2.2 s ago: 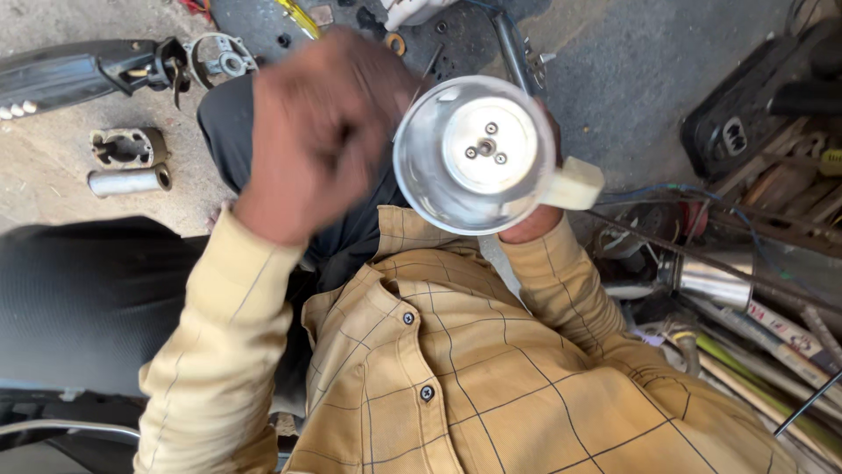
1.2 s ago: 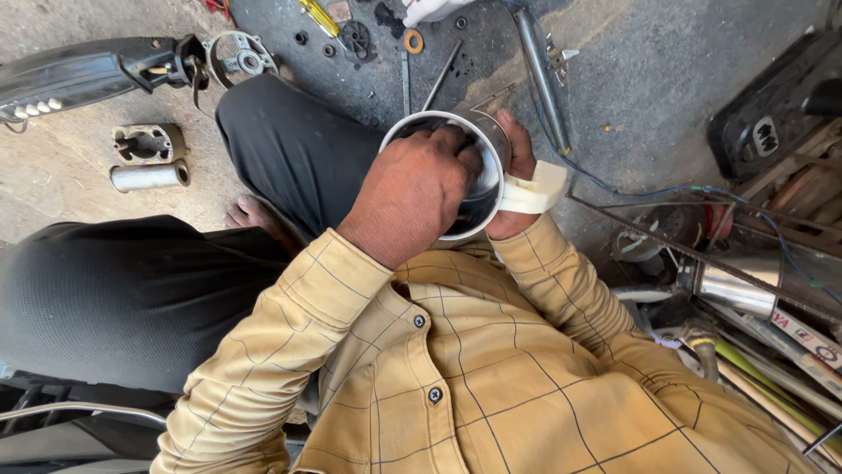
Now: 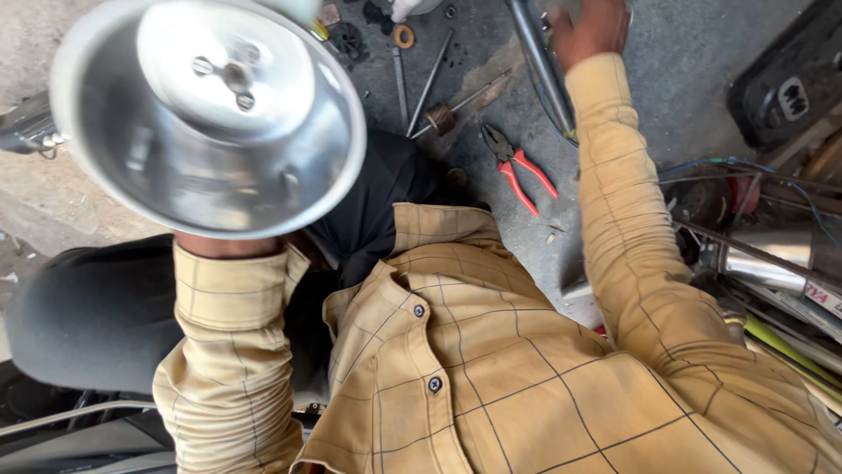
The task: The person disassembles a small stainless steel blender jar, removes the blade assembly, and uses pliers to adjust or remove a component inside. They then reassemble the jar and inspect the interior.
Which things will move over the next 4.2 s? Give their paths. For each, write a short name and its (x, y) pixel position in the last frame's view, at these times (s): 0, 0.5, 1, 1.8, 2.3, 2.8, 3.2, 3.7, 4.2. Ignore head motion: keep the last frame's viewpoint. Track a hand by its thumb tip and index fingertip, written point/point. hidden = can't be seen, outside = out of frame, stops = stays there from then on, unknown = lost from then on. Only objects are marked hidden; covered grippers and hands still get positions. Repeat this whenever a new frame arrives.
stainless steel blender jar with cream handle: (213, 112) (253, 106) (390, 104) (333, 101) (350, 136) (383, 111) (388, 81) (409, 88) (466, 74)
steel blender blade: hidden (574, 17) (384, 142) hidden hidden (322, 102) (321, 91) (348, 115) (455, 83)
left hand: (176, 134)/(209, 94) (159, 128)/(194, 79) (269, 78)/(313, 62) (204, 97)/(254, 73) (211, 120)/(246, 153) (216, 79)/(269, 68) (216, 51)/(281, 28) (256, 56)/(310, 49) (399, 31)/(424, 52)
right hand: (554, 5)/outside (577, 17)/(581, 10) (415, 138)/(419, 119) unknown

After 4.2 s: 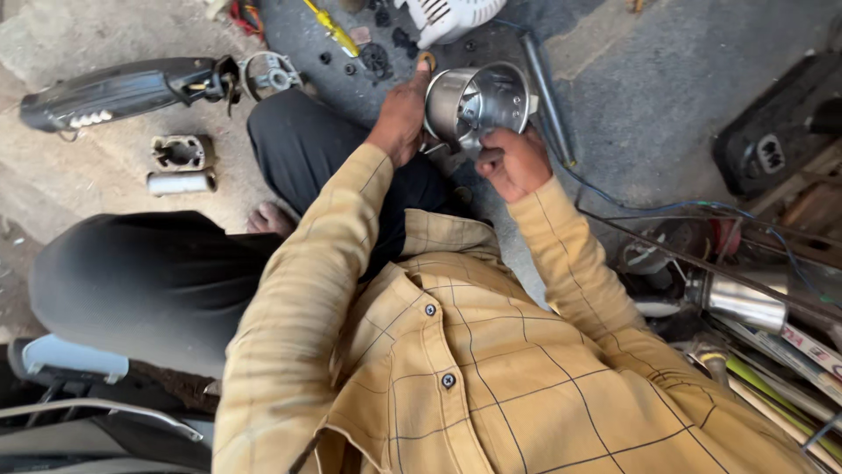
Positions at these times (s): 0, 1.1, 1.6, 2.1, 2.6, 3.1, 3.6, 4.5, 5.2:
stainless steel blender jar with cream handle: (479, 105) (489, 76) (484, 93) stops
steel blender blade: (470, 108) hidden hidden (450, 129) (433, 126) (436, 127) (431, 127) (429, 120) (408, 109)
red-handled pliers: (508, 198) (508, 198) (522, 183) (506, 191) (465, 177) (464, 177) (464, 170) (454, 166) (435, 157)
left hand: (424, 61)/(443, 82) (502, 70)/(493, 79) (507, 71)/(507, 73) (436, 136)/(437, 117) (425, 127)/(423, 112) (428, 127)/(423, 124) (428, 119)/(420, 120) (444, 140)/(411, 129) (427, 119)/(397, 119)
right hand: (489, 133)/(491, 109) (535, 114)/(533, 110) (509, 208)/(529, 190) (504, 235)/(492, 212) (457, 206)/(460, 188) (453, 205)/(465, 176) (456, 192)/(465, 165) (449, 197)/(453, 171) (441, 164)/(443, 145)

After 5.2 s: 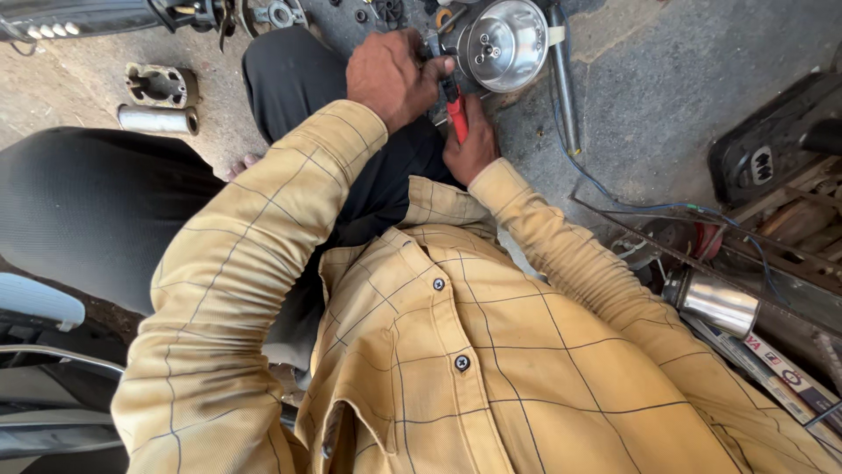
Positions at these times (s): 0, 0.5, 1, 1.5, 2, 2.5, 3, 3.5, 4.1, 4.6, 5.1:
stainless steel blender jar with cream handle: (504, 45) (504, 45) (504, 45) (504, 45) (504, 45) (504, 45) (504, 45) (504, 45) (504, 45) (504, 45) (505, 92)
steel blender blade: (429, 47) (443, 70) outside (452, 17) (451, 37) (432, 50) (436, 54) (439, 58) hidden hidden hidden
red-handled pliers: (453, 101) (470, 115) (484, 112) (481, 86) (480, 86) (457, 102) (443, 106) (498, 194) (524, 173) stops
left hand: (448, 60)/(416, 58) (444, 69)/(422, 72) (422, 0)/(414, 0) (448, 16)/(444, 8) (456, 33)/(451, 27) (455, 66)/(424, 50) (441, 75)/(411, 65) (437, 54)/(428, 55) (494, 84)/(495, 78) (506, 79)/(494, 79) (508, 104)/(502, 100)
right hand: (452, 120)/(456, 99) (476, 141)/(478, 124) (480, 157)/(481, 135) (462, 137)/(463, 112) (459, 132)/(470, 99) (447, 129)/(455, 107) (442, 132)/(446, 116) (498, 216)/(493, 214) (529, 92)/(517, 96) (513, 103)/(508, 105) (557, 94)/(522, 67)

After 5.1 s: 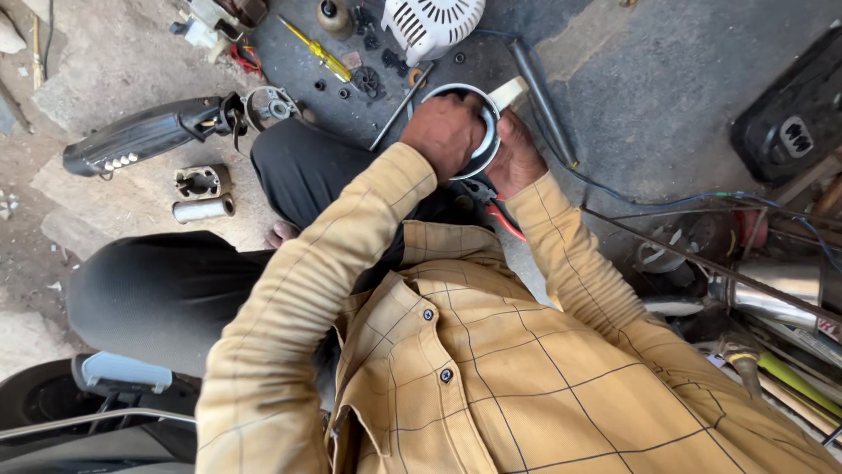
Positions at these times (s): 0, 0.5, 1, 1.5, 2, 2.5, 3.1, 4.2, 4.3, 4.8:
stainless steel blender jar with cream handle: (460, 129) (437, 140) (425, 149) (460, 136) (462, 148) (428, 135) (410, 106) (412, 88) (413, 90) (408, 84)
steel blender blade: hidden (396, 118) (416, 132) (431, 141) (438, 137) (409, 108) (384, 90) hidden hidden hidden
left hand: (471, 137)/(465, 133) (381, 147)/(397, 94) (439, 149)/(444, 122) (355, 82)/(361, 87) (388, 95)/(414, 110) (374, 87)/(390, 73) (319, 78)/(345, 77) (334, 70)/(357, 70) stops
right hand: (506, 126)/(475, 101) (489, 163)/(449, 104) (470, 173)/(455, 100) (513, 153)/(467, 100) (517, 148)/(442, 89) (527, 138)/(528, 134) (504, 106)/(510, 90) (397, 102)/(378, 89) (400, 103)/(383, 89) (404, 98)/(391, 83)

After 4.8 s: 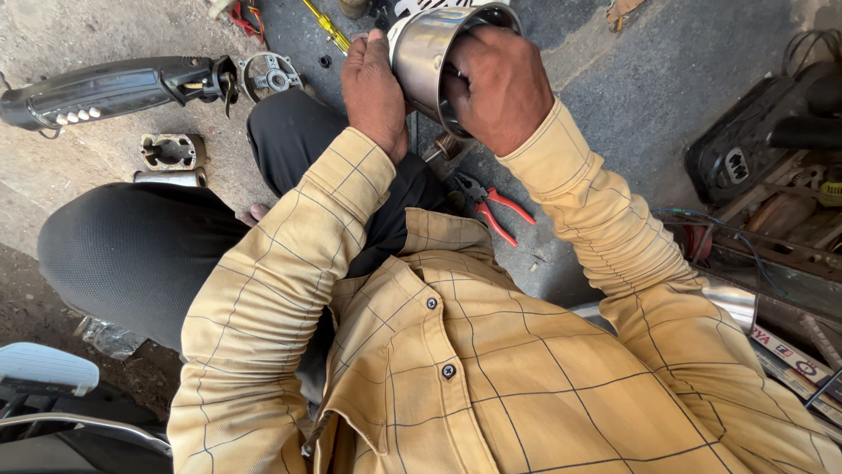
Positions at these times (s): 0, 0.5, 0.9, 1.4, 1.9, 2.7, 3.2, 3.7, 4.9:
stainless steel blender jar with cream handle: (445, 63) (449, 63) (448, 58) (449, 65) (449, 64) (449, 73) (423, 66) (420, 62) (298, 139)
red-handled pliers: (491, 203) (491, 203) (491, 203) (491, 203) (491, 203) (491, 203) (491, 203) (491, 203) (390, 190)
left hand: (373, 32)/(395, 39) (376, 30)/(399, 38) (376, 29)/(394, 42) (379, 31)/(401, 42) (378, 33)/(399, 45) (375, 36)/(396, 44) (361, 30)/(384, 43) (320, 14)/(349, 4) (201, 101)/(234, 108)
right hand: (456, 72)/(448, 53) (458, 70)/(446, 53) (457, 67)/(449, 46) (459, 82)/(456, 51) (456, 76)/(457, 51) (454, 78)/(447, 62) (444, 73)/(438, 55) (497, 220)/(504, 195) (432, 229)/(396, 218)

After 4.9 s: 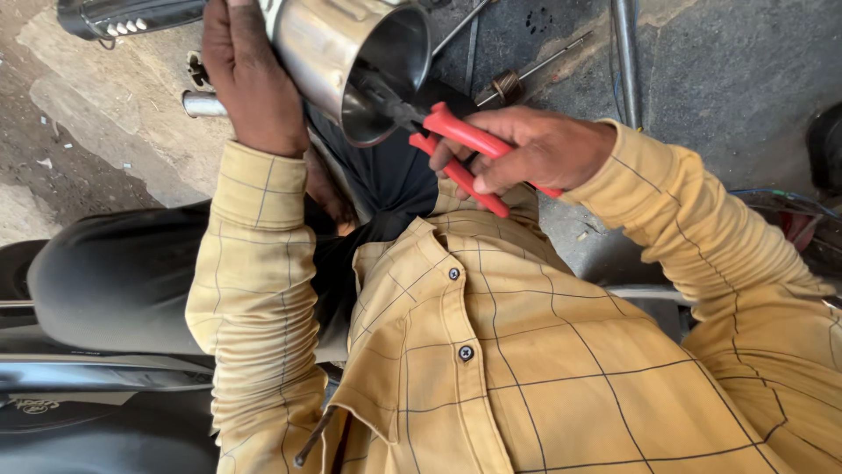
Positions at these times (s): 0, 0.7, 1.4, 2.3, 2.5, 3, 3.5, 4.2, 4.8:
stainless steel blender jar with cream handle: (345, 59) (348, 89) (405, 184) (404, 185) (406, 190) stops
red-handled pliers: (441, 136) (431, 142) (478, 198) (490, 201) (490, 206) (488, 202) (479, 203) stops
left hand: outside/(275, 12) (253, 57)/(273, 78) (357, 192)/(353, 206) (349, 224)/(343, 201) (356, 225)/(352, 206) (351, 233)/(337, 207) (358, 196)/(362, 210) (356, 208)/(355, 215) (353, 204)/(354, 205)
right hand: (483, 189)/(443, 169) (470, 177)/(453, 168) (513, 218)/(496, 215) (526, 220)/(511, 220) (528, 224)/(514, 225) (527, 223)/(514, 222) (518, 225)/(505, 221) stops

